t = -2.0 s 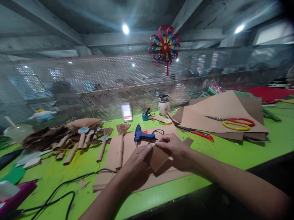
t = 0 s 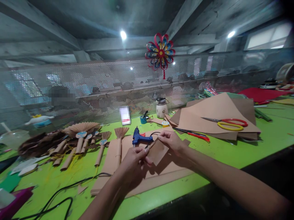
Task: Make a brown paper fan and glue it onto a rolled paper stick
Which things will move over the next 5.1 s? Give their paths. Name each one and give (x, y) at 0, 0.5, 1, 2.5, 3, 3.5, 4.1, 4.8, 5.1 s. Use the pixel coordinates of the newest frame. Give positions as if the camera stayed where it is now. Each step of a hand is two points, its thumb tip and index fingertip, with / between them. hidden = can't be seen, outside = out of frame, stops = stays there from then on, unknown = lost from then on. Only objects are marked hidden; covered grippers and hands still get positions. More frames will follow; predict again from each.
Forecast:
small brown paper piece with pleated edge: (157, 152) (157, 150) (154, 161) (151, 154) (157, 171) (158, 170) (158, 173) (161, 172) (161, 173)
left hand: (151, 150)/(150, 162) (145, 151)/(145, 154) (153, 151)/(149, 159) (156, 157)/(158, 156) (156, 155)/(153, 158) (153, 162)/(155, 164) (151, 163)/(153, 166) (155, 163)/(155, 166) (154, 162)/(155, 166)
right hand: (158, 137)/(160, 139) (158, 137)/(159, 139) (152, 148)/(155, 146) (156, 149)/(157, 154) (153, 162)/(154, 165) (156, 163)/(160, 165) (158, 162)/(158, 163) (160, 161)/(159, 164) (161, 160)/(162, 165)

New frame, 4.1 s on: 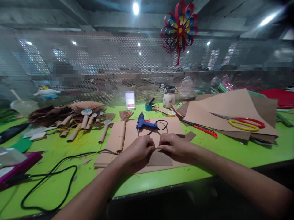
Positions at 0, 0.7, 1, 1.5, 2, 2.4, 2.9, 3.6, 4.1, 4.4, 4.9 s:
small brown paper piece with pleated edge: (159, 158) (162, 158) (162, 158) (163, 157) (163, 157) (163, 157) (165, 157) stops
left hand: (153, 148)/(155, 151) (157, 149)/(157, 151) (157, 147)/(156, 151) (156, 149)/(156, 154) (156, 148)/(158, 152) (157, 149)/(155, 155) (157, 154)/(158, 157) (156, 152)/(156, 155) (156, 155)/(157, 158) (158, 161)/(158, 163) (161, 149)/(158, 152)
right hand: (160, 148)/(160, 149) (162, 147)/(161, 150) (164, 147)/(164, 151) (169, 149)/(167, 152) (170, 148)/(168, 151) (170, 149)/(170, 152) (171, 153)/(171, 155) (173, 154)/(172, 155) (173, 155)/(173, 156) (171, 156)/(173, 159) (174, 154)/(167, 152)

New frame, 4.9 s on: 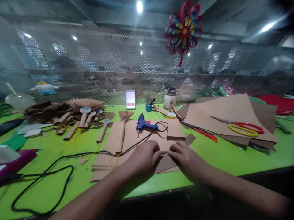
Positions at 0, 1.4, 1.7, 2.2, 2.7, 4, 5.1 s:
small brown paper piece with pleated edge: (165, 161) (159, 157) (160, 157) (161, 158) (161, 158) (164, 151) (163, 149)
left hand: (161, 151)/(158, 154) (155, 152)/(152, 154) (156, 150)/(155, 153) (159, 149)/(159, 152) (160, 150)/(157, 153) (158, 147)/(153, 151) (159, 145)/(156, 146)
right hand: (173, 157)/(167, 155) (165, 151)/(165, 154) (165, 151)/(163, 153) (162, 152)/(162, 153) (164, 149)/(167, 153) (166, 143)/(170, 143) (168, 137)/(171, 139)

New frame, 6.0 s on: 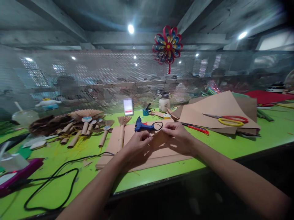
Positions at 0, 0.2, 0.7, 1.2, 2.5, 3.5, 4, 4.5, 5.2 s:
small brown paper piece with pleated edge: (159, 140) (160, 138) (163, 142) (158, 145) (160, 153) stops
left hand: (154, 138)/(152, 142) (155, 137)/(153, 141) (157, 141)/(155, 147) (160, 143)/(162, 146) (158, 146)/(156, 150) (155, 147)/(155, 148) (154, 148)/(154, 150) (151, 148)/(152, 150) (151, 149)/(152, 152)
right hand: (163, 131)/(165, 133) (164, 129)/(165, 131) (165, 141)/(158, 135) (163, 140)/(163, 141) (158, 146)/(159, 148) (159, 146)/(158, 148) (159, 147)/(160, 148) (164, 145)/(163, 149) (168, 147)/(165, 150)

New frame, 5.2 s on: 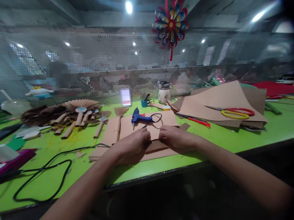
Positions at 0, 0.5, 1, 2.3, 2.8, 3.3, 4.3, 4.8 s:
left hand: (147, 142)/(149, 145) (149, 140)/(146, 145) (150, 142)/(148, 145) (157, 136)/(149, 144) (156, 137)/(152, 141) (157, 139)/(153, 142) stops
right hand: (166, 140)/(162, 143) (165, 141)/(164, 142) (165, 142)/(165, 143) (161, 137)/(162, 140) (162, 129)/(158, 127) (159, 137)/(163, 140) (161, 138)/(165, 140) (158, 140)/(159, 143)

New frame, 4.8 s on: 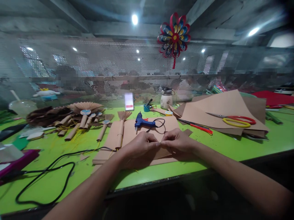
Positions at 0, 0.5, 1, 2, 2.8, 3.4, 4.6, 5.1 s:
left hand: (162, 144)/(156, 150) (158, 145)/(153, 150) (157, 145)/(154, 151) (157, 146)/(154, 150) (153, 148)/(154, 149) (154, 146)/(156, 148) (158, 144)/(159, 143) (159, 135)/(162, 138)
right hand: (162, 145)/(163, 148) (163, 145)/(167, 149) (163, 142)/(164, 146) (163, 144)/(166, 148) (164, 143)/(163, 147) (164, 144)/(164, 148) (166, 146)/(159, 140) (164, 142)/(162, 145)

